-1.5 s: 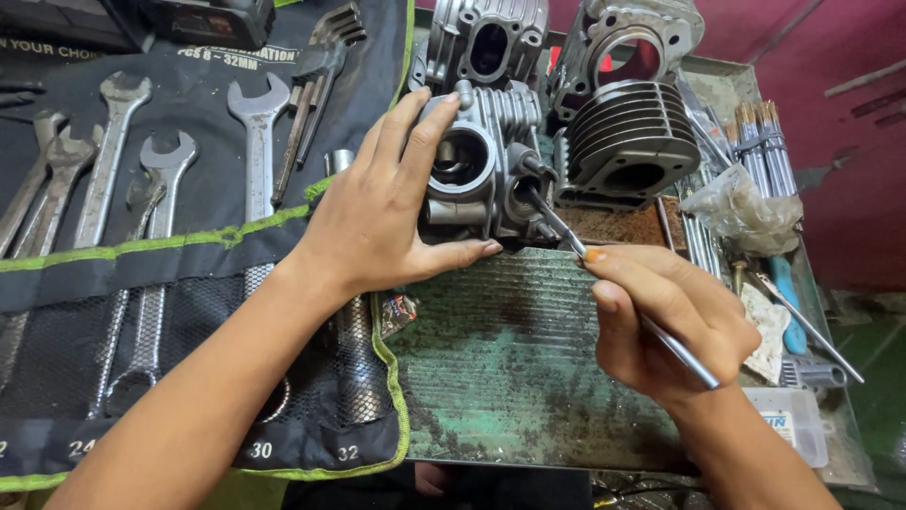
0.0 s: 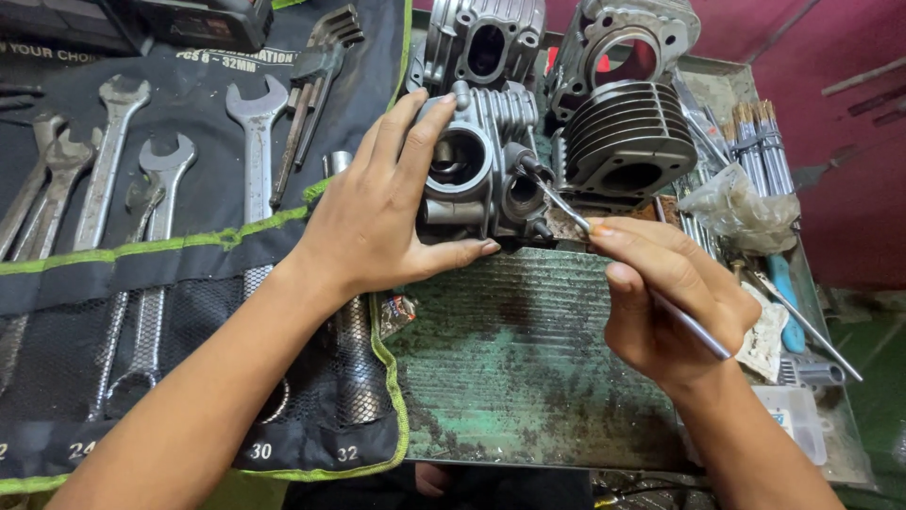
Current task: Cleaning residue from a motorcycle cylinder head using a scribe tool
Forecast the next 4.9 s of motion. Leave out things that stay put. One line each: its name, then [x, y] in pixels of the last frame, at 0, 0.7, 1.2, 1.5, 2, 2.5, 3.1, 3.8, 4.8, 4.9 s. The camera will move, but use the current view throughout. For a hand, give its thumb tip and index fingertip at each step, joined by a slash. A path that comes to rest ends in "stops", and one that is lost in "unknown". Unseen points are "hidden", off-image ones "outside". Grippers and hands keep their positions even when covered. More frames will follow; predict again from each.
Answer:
thin silver scribe tool: [631, 266] [638, 273] [639, 259] [639, 256] [653, 248] [662, 249] [660, 300] [667, 285] [683, 226] [672, 230]
left hand: [491, 248]/[448, 101] [490, 250]/[447, 101] [490, 250]/[447, 102] [490, 249]/[447, 102] [491, 250]/[449, 103] [491, 251]/[448, 103] [487, 238]/[438, 89] [469, 255]/[451, 111] [488, 223]/[431, 91] [488, 225]/[430, 94]
right hand: [620, 267]/[607, 234] [629, 274]/[614, 242] [632, 257]/[615, 233] [630, 251]/[608, 235] [658, 241]/[641, 224] [665, 243]/[637, 227] [644, 282]/[624, 278] [660, 272]/[638, 264] [677, 232]/[691, 210] [664, 232]/[666, 214]

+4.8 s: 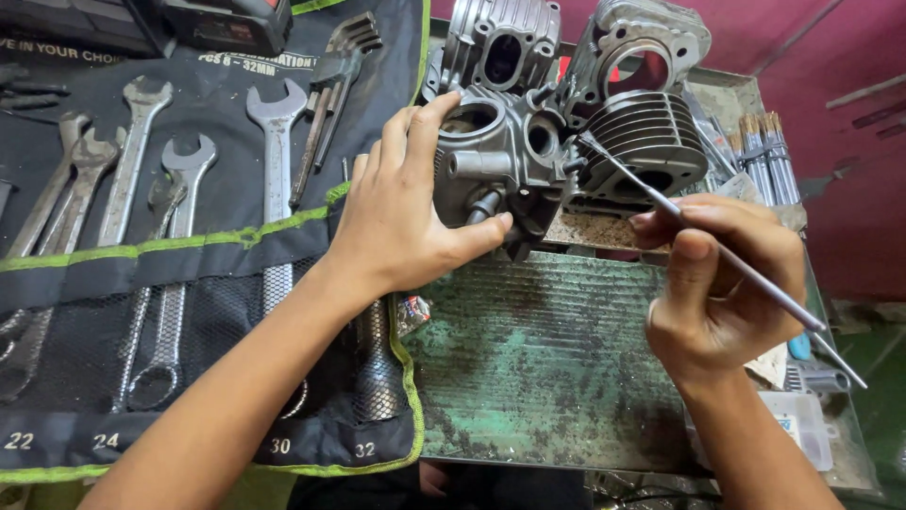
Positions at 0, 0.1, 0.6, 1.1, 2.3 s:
thin silver scribe tool: [701, 231] [689, 234] [686, 260] [675, 248] [670, 224]
left hand: [506, 226]/[454, 97] [506, 228]/[452, 100] [513, 221]/[449, 99] [509, 224]/[449, 100] [523, 265]/[468, 128]
right hand: [695, 236]/[708, 216] [682, 236]/[683, 219] [673, 254]/[675, 236] [669, 241]/[658, 230] [663, 224]/[656, 202]

